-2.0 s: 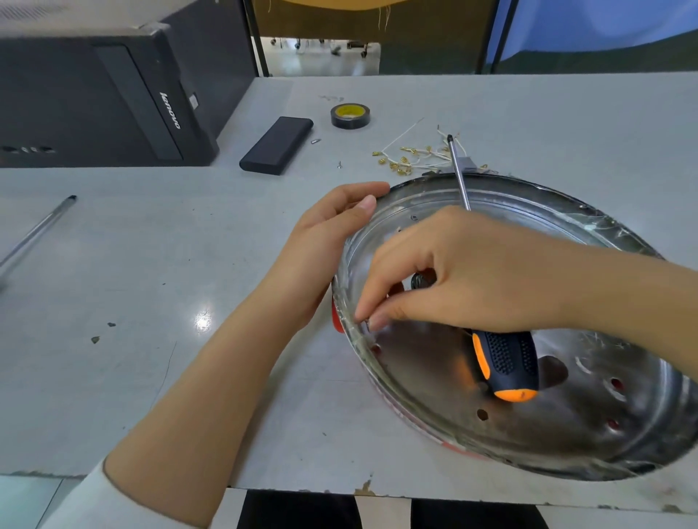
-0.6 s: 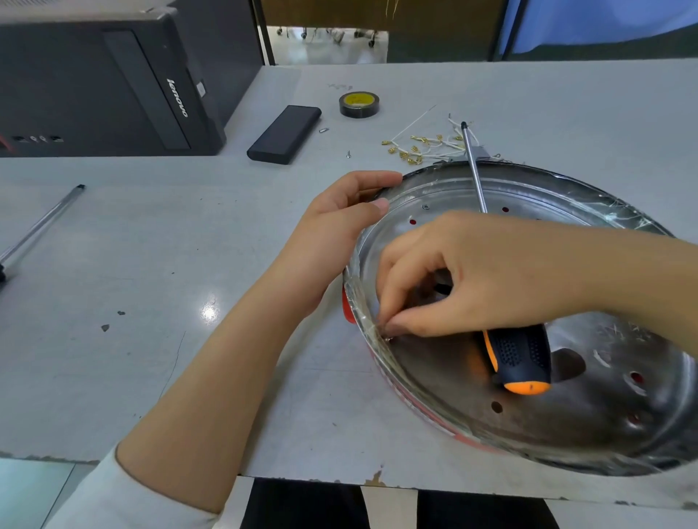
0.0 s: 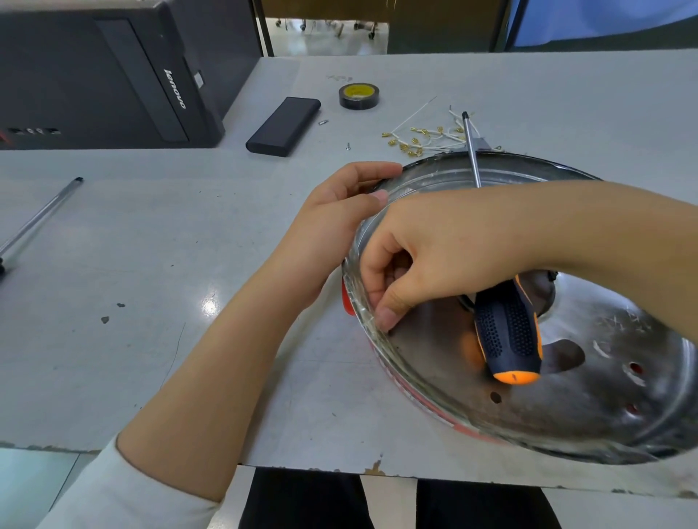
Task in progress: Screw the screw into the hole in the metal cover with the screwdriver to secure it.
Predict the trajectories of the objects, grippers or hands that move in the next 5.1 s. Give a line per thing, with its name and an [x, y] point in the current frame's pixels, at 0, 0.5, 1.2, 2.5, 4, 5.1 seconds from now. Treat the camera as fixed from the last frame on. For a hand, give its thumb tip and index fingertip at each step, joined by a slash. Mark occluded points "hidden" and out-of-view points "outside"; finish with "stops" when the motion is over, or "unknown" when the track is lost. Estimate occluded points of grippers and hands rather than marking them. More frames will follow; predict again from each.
orange and navy screwdriver: [498, 297] [498, 297] [498, 297] hidden outside outside
round metal cover on red base: [527, 308] [528, 307] [528, 299] [492, 269] [498, 275] [506, 275]
left hand: [379, 202]/[401, 174] [380, 199]/[402, 174] [381, 182]/[407, 172] [388, 176]/[412, 167] [381, 171]/[404, 185] [369, 269]/[391, 243]
right hand: [355, 326]/[373, 319] [357, 327]/[377, 314] [428, 244]/[380, 270] unknown

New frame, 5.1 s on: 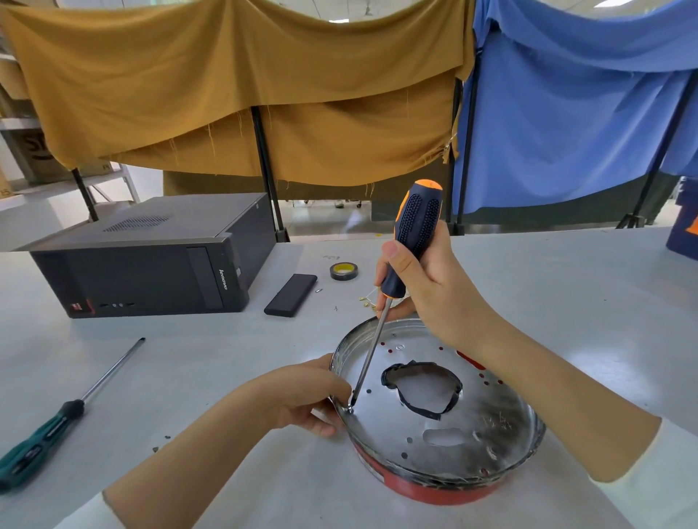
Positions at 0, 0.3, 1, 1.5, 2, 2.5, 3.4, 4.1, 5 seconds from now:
orange and navy screwdriver: [399, 270] [402, 273] [406, 269] [399, 272] [400, 272] [393, 278] [365, 270] stops
left hand: [345, 400]/[361, 381] [348, 401]/[363, 379] [349, 401]/[364, 381] [348, 403]/[364, 383] [347, 404]/[363, 383] [348, 404]/[364, 383] [362, 348]/[372, 345] [354, 351]/[366, 345] [354, 355]/[366, 345]
right hand: [384, 242]/[393, 236] [388, 242]/[395, 238] [393, 236]/[403, 235] [383, 238]/[396, 238] [387, 238]/[400, 237] [378, 246]/[383, 235] [335, 252]/[353, 211] [338, 270]/[345, 241] [338, 267]/[360, 226]

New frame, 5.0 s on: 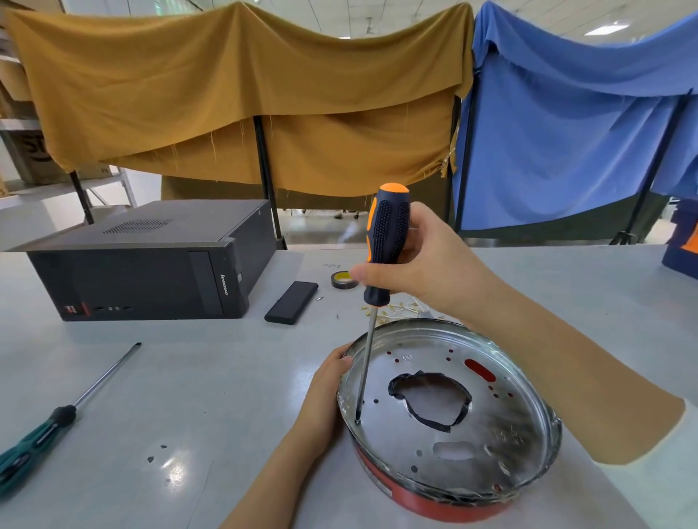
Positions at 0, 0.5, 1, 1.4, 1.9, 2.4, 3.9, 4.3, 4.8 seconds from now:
left hand: [359, 363]/[371, 353] [362, 366]/[373, 352] [359, 363]/[371, 352] [356, 369]/[371, 354] [355, 369]/[368, 357] [357, 368]/[368, 358] [354, 369]/[373, 354] [354, 369]/[370, 340] [364, 374]/[393, 344]
right hand: [351, 271]/[373, 231] [350, 264]/[373, 228] [353, 277]/[361, 236] [353, 264]/[373, 234] [352, 274]/[359, 236] [354, 280]/[347, 247] [352, 211]/[368, 224] [334, 243]/[359, 246] [341, 220]/[371, 232]

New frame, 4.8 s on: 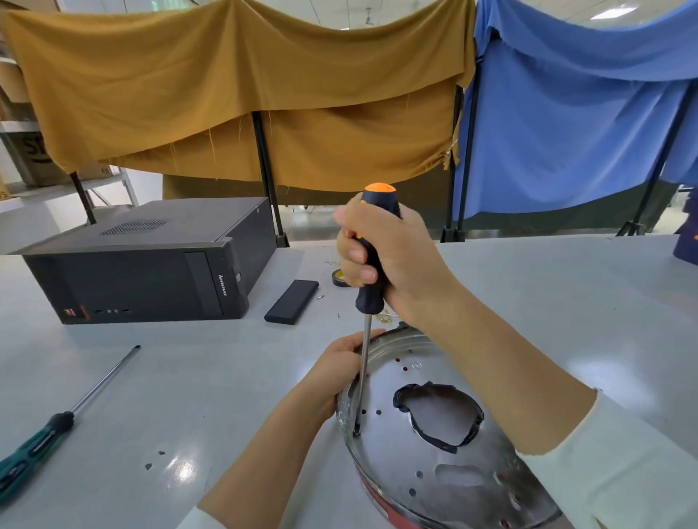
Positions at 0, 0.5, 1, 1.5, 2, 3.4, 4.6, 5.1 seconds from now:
orange and navy screwdriver: [372, 287] [370, 294] [383, 301] [362, 300] [379, 302] [354, 308] [367, 300] [361, 310]
round metal cover on red base: [454, 429] [455, 434] [458, 436] [456, 442] [460, 429] [450, 450] [456, 439] [450, 453]
left hand: [365, 376]/[395, 344] [361, 382]/[388, 347] [352, 388]/[372, 369] [359, 383]/[390, 347] [358, 384]/[381, 353] [356, 387]/[386, 348] [355, 385]/[382, 367] [361, 385]/[392, 346]
right hand: [336, 220]/[367, 232] [346, 228]/[339, 221] [358, 213]/[377, 237] [321, 245]/[314, 243] [338, 221]/[363, 242] [310, 241]/[326, 255] [337, 208]/[360, 239] [328, 240]/[306, 248]

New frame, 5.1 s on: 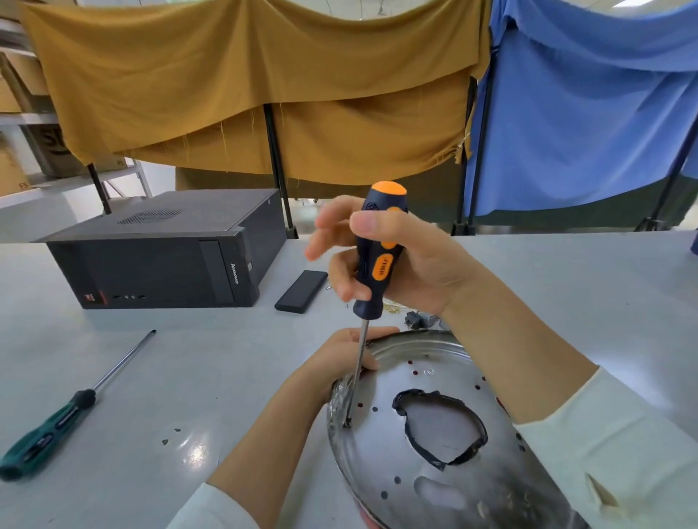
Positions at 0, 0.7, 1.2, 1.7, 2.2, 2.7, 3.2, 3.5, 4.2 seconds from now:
orange and navy screwdriver: [371, 291] [373, 286] [370, 292] [364, 287] [374, 294] [385, 287] [376, 289] [395, 287] [379, 291]
round metal cover on red base: [455, 438] [458, 433] [461, 430] [460, 421] [462, 420] [466, 417] [461, 406] [466, 410] [459, 412]
left hand: [369, 371]/[400, 335] [362, 371]/[390, 334] [357, 374]/[354, 363] [360, 369]/[386, 331] [369, 368]/[401, 335] [360, 372]/[383, 344] [365, 372]/[396, 331] [359, 372]/[379, 336] [363, 373]/[395, 336]
right hand: [340, 224]/[319, 231] [351, 205]/[330, 200] [338, 198]/[353, 229] [317, 215]/[348, 234] [332, 234]/[314, 220] [353, 206]/[380, 229] [325, 234]/[350, 246] [367, 211]/[396, 233] [327, 237]/[367, 251]

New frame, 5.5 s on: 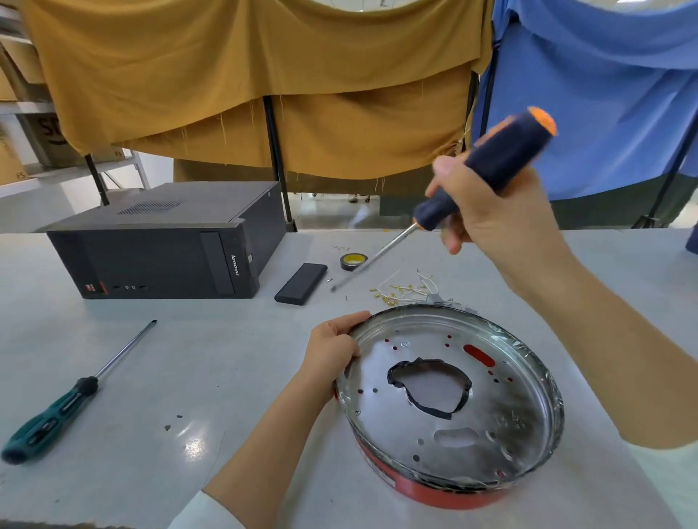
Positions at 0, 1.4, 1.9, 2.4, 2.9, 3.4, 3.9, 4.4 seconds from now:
orange and navy screwdriver: [449, 202] [432, 326] [440, 291] [449, 289] [462, 293] [448, 307] [422, 350] [422, 354]
round metal cover on red base: [447, 398] [440, 393] [440, 393] [440, 393] [440, 393] [423, 394] [420, 388] [427, 379]
small silver screw: hidden hidden [417, 314] [418, 320] [434, 328] [426, 343] hidden hidden
left hand: [350, 356]/[372, 316] [347, 287]/[347, 291] [413, 311]/[413, 311] [412, 319]/[411, 322] [367, 327]/[369, 304] [335, 341]/[357, 308] [345, 326]/[341, 306] [331, 352]/[357, 319]
right hand: [429, 165]/[428, 194] [429, 349]/[415, 331] [421, 320]/[424, 290] [421, 321]/[431, 286] [438, 329]/[444, 293] [431, 344]/[430, 309] [415, 368]/[397, 356] [457, 364]/[407, 358]

